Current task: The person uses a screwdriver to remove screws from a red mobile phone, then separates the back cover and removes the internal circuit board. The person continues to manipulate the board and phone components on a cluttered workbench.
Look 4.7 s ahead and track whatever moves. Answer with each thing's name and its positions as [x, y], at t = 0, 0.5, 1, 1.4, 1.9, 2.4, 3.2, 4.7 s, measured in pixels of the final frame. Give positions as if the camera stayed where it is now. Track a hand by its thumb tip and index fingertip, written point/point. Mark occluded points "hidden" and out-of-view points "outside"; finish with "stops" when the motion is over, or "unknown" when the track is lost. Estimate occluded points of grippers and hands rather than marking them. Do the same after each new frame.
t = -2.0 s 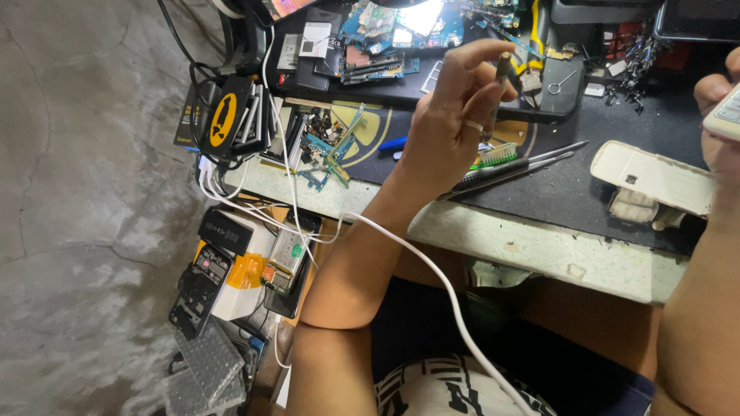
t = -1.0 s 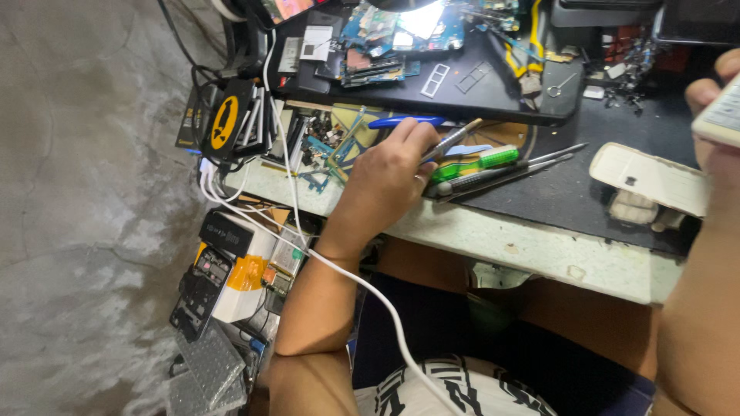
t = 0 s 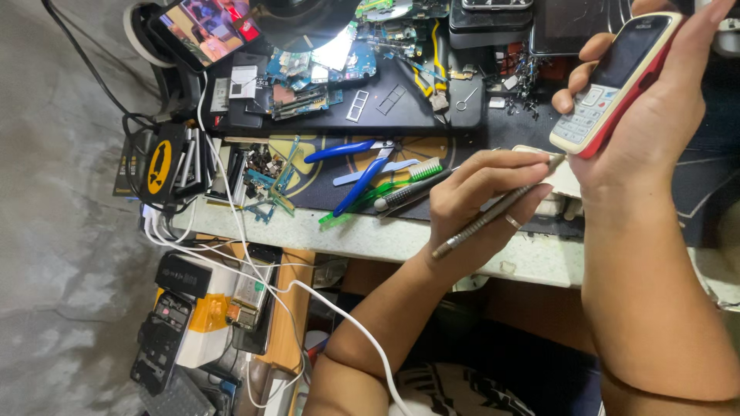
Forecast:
red mobile phone: [620, 87] [616, 93] [608, 100] [605, 100] [605, 104] [606, 106] [607, 113] [606, 104]
white phone front cover with keypad: [612, 83] [607, 89] [599, 95] [596, 96] [596, 99] [598, 102] [599, 108] [598, 99]
silver metal pry knife: [497, 208] [485, 195] [484, 196] [482, 192] [481, 193] [484, 204] [525, 246] [530, 239]
left hand: [548, 187]/[537, 169] [540, 180]/[531, 166] [543, 178]/[536, 152] [541, 175]/[532, 160] [541, 175]/[534, 163] [544, 178]/[538, 166] [548, 187]/[552, 179] [545, 176]/[545, 169]
right hand: [716, 50]/[632, 34] [713, 58]/[633, 46] [693, 60]/[637, 47] [686, 58]/[630, 53] [681, 61]/[626, 57] [684, 64]/[633, 55] [687, 72]/[644, 58] [689, 73]/[646, 56]

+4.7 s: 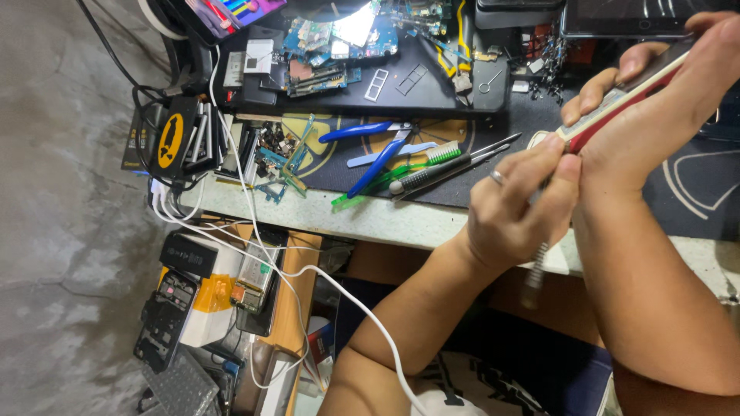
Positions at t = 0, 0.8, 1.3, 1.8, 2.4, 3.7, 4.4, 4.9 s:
red mobile phone: [632, 98] [622, 107] [636, 104] [611, 85] [603, 81] [738, 60] [625, 76] [617, 81]
white phone front cover with keypad: [624, 92] [614, 93] [625, 91] [606, 77] [594, 75] [586, 128] [597, 167] [597, 167]
silver metal pry knife: [546, 233] [513, 212] [422, 187] [415, 159] [414, 146] stops
left hand: [569, 168]/[570, 161] [542, 149]/[543, 139] [487, 131]/[473, 148] [407, 161]/[413, 154] [558, 166]/[542, 96] [548, 117]/[571, 99] [569, 120]/[576, 85] [563, 124]/[572, 92]
right hand: [724, 68]/[678, 50] [688, 89]/[629, 91] [681, 60]/[616, 73] [659, 52]/[592, 74] [649, 58]/[584, 62] outside/[723, 29] [685, 12]/[652, 1] [702, 6]/[629, 15]

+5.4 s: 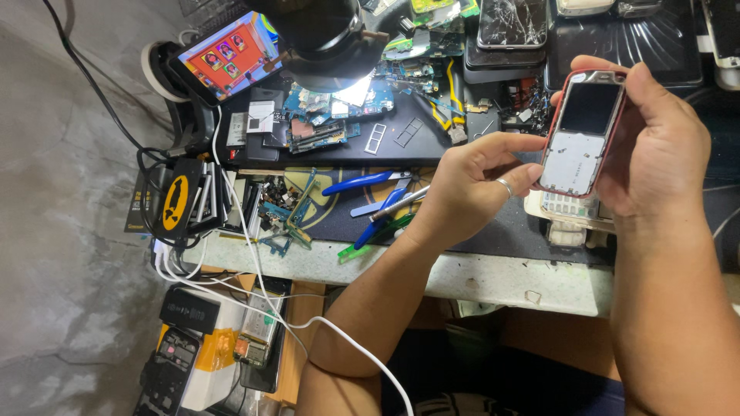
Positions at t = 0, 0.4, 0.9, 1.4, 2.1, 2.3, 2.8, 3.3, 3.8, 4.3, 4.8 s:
red mobile phone: [583, 133] [584, 134] [581, 133] [578, 126] [607, 167] [574, 132] [587, 121] [611, 125] [606, 128] [613, 129] [614, 131]
black-handled screwdriver: [437, 220] [437, 220] [437, 220] [437, 220] [441, 217] [444, 216] [508, 65] [509, 85] [529, 115] stops
left hand: [537, 172]/[544, 143] [534, 174]/[544, 143] [534, 175]/[541, 146] [416, 151]/[409, 160] [413, 235]/[414, 231] [416, 232]/[424, 220] [452, 119]/[437, 101] [482, 121]/[478, 108] [503, 140]/[504, 122] stops
right hand: [649, 67]/[584, 71] [660, 64]/[587, 69] [644, 67]/[578, 70] [597, 108]/[568, 117] [617, 125]/[604, 139] [588, 106]/[576, 109] [618, 69]/[608, 76] [724, 43]/[582, 78] [679, 44]/[574, 81] [677, 40]/[577, 78] [677, 44]/[576, 72]

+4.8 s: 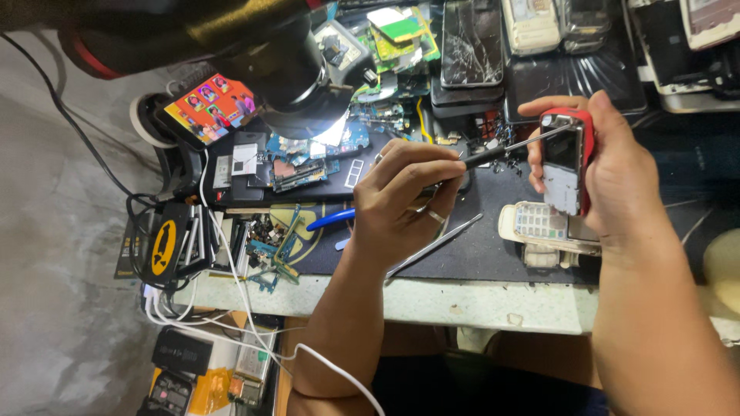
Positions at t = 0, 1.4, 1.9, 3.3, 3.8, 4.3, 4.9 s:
red mobile phone: [565, 162] [563, 163] [562, 166] [567, 165] [564, 166] [587, 160] [578, 161]
black-handled screwdriver: [481, 158] [481, 157] [493, 160] [505, 161] [493, 157] [512, 148] [497, 149]
left hand: [460, 176]/[458, 165] [457, 175]/[459, 165] [466, 173]/[470, 165] [479, 183]/[488, 180] [463, 169]/[453, 157] [478, 176]/[482, 166] [453, 159]/[444, 139]
right hand: [605, 87]/[527, 111] [597, 87]/[522, 116] [586, 94]/[527, 130] [587, 96]/[537, 128] [586, 99]/[536, 126] [615, 91]/[559, 119] [604, 92]/[549, 121]

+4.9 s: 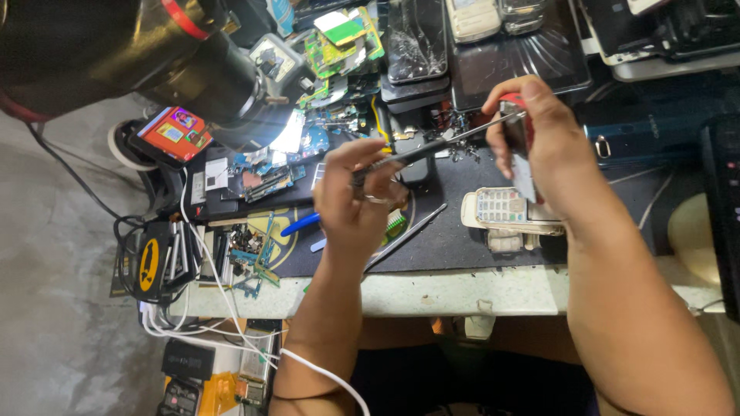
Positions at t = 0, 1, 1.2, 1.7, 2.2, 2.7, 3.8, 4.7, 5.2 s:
red mobile phone: [520, 149] [512, 153] [507, 152] [506, 155] [509, 154] [508, 154] [509, 155] [453, 168] [491, 157]
black-handled screwdriver: [429, 149] [425, 149] [421, 149] [416, 149] [418, 148] [418, 149] [420, 156] [415, 156] [410, 154]
left hand: [393, 161]/[379, 144] [386, 164]/[364, 157] [390, 178]/[360, 167] [389, 163]/[373, 147] [389, 163]/[373, 130] [393, 171]/[375, 138] [393, 161]/[392, 152] [443, 169]/[422, 167] [452, 176]/[425, 169]
right hand: [532, 79]/[490, 112] [517, 86]/[482, 117] [516, 86]/[479, 118] [514, 88]/[478, 120] [517, 87]/[479, 118] [520, 83]/[480, 115] [521, 81]/[478, 116] [450, 134]/[433, 155] [519, 100]/[469, 118]

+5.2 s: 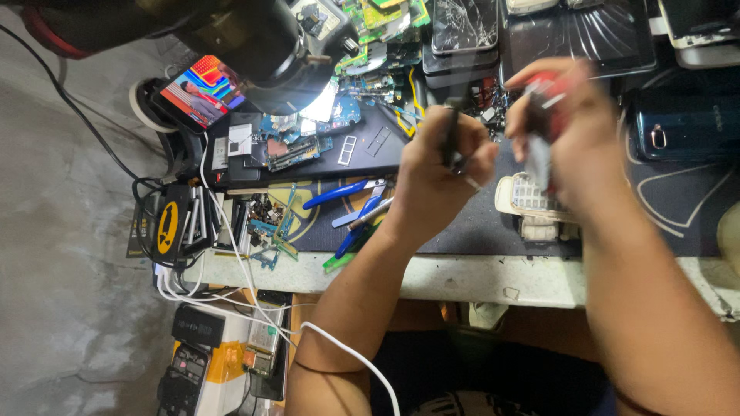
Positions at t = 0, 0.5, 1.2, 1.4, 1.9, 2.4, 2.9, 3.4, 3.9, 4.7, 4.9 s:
red mobile phone: [541, 129] [596, 102] [559, 135] [568, 118] [572, 111] [547, 132] [506, 133] [503, 134] [544, 138] [575, 119] [581, 116]
black-handled screwdriver: [452, 121] [562, 155] [460, 94] [466, 106] [478, 116] [463, 137] [505, 158] [500, 157] [458, 156] [455, 89] [471, 119]
left hand: [495, 148]/[467, 138] [534, 181]/[523, 157] [457, 124]/[440, 109] [454, 130]/[444, 105] [466, 143]/[458, 114] [478, 133]/[444, 133] [487, 120]/[453, 139] [482, 118]/[450, 138] [471, 133]/[441, 145] [439, 122]/[417, 117] [447, 128]/[427, 121]
right hand: [585, 65]/[520, 85] [662, 35]/[577, 70] [596, 38]/[513, 88] [620, 29]/[534, 70] [622, 33]/[555, 67] [586, 49]/[519, 86] [520, 90]/[484, 111] [516, 93]/[481, 114] [578, 47]/[505, 94] [615, 38]/[547, 66] [625, 28]/[551, 65]

